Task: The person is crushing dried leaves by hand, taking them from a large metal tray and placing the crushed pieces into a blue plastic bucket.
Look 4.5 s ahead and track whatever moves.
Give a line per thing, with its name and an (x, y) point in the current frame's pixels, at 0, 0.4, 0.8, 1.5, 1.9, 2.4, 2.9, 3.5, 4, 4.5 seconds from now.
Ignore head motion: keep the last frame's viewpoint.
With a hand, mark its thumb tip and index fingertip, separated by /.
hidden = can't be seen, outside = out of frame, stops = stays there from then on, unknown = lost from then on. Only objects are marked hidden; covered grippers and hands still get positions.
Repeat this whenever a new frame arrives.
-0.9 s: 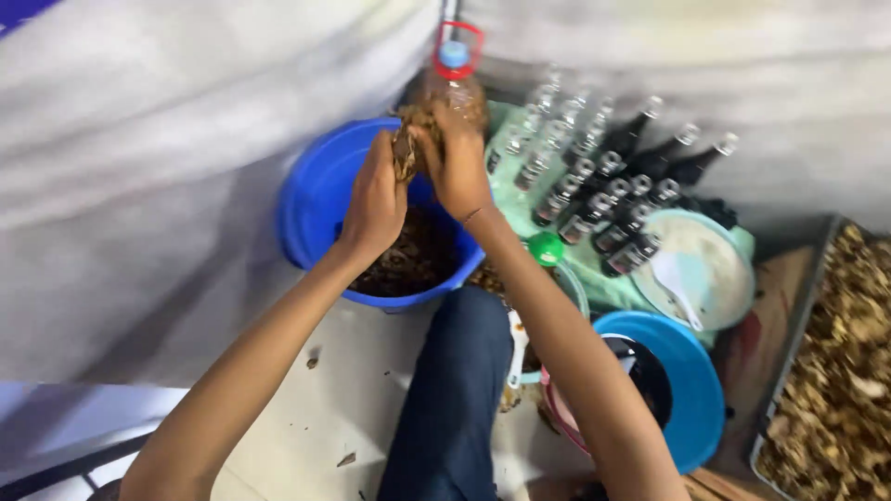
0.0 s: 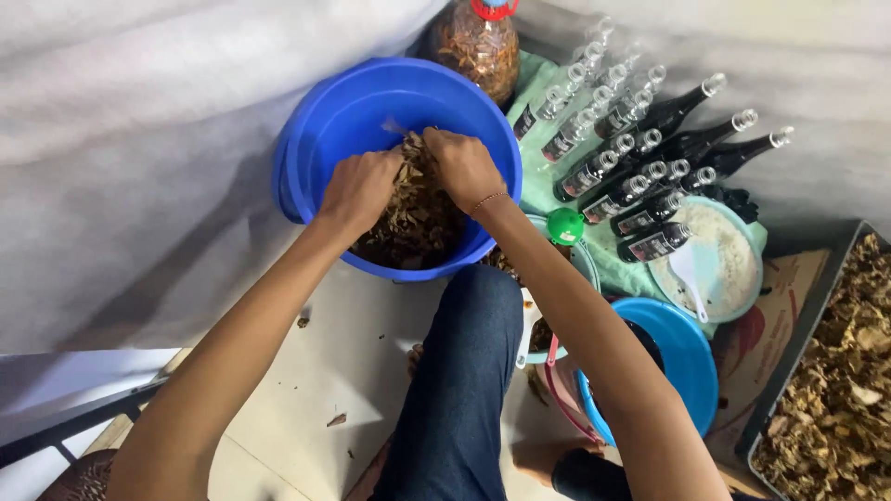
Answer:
handful of dried brown leaves: (415, 167) (418, 142) (423, 145) (416, 145) (415, 161) (419, 153) (426, 164) (419, 137) hidden hidden
left hand: (384, 167)/(400, 148) (397, 163)/(395, 130) (411, 149)/(387, 173) (401, 164)/(387, 143) (397, 169)/(397, 162) (403, 169)/(400, 136) (416, 154)/(406, 157) (407, 136)/(391, 142) (383, 186)/(385, 148) (489, 161)/(482, 147)
right hand: (439, 144)/(437, 156) (444, 143)/(429, 109) (436, 144)/(447, 158) (429, 158)/(444, 143) (449, 168)/(435, 143) (449, 167)/(438, 134) (443, 162)/(451, 166) (435, 152)/(450, 143) (444, 176)/(447, 171) (532, 176)/(520, 128)

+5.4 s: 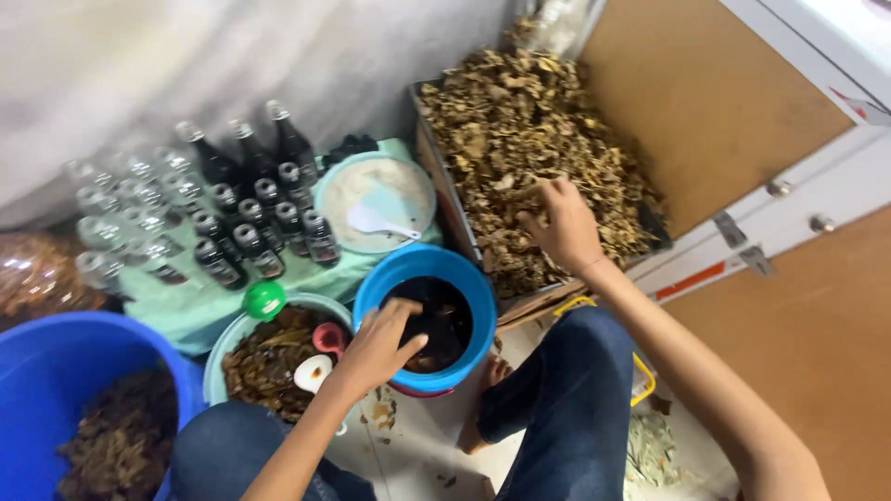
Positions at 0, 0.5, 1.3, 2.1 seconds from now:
left hand: (422, 334)/(419, 309) (529, 228)/(527, 186) (527, 191)/(542, 172) (543, 192)/(549, 173)
right hand: (521, 219)/(526, 199) (539, 218)/(550, 178) (584, 175)/(570, 167) (578, 174)/(579, 163)

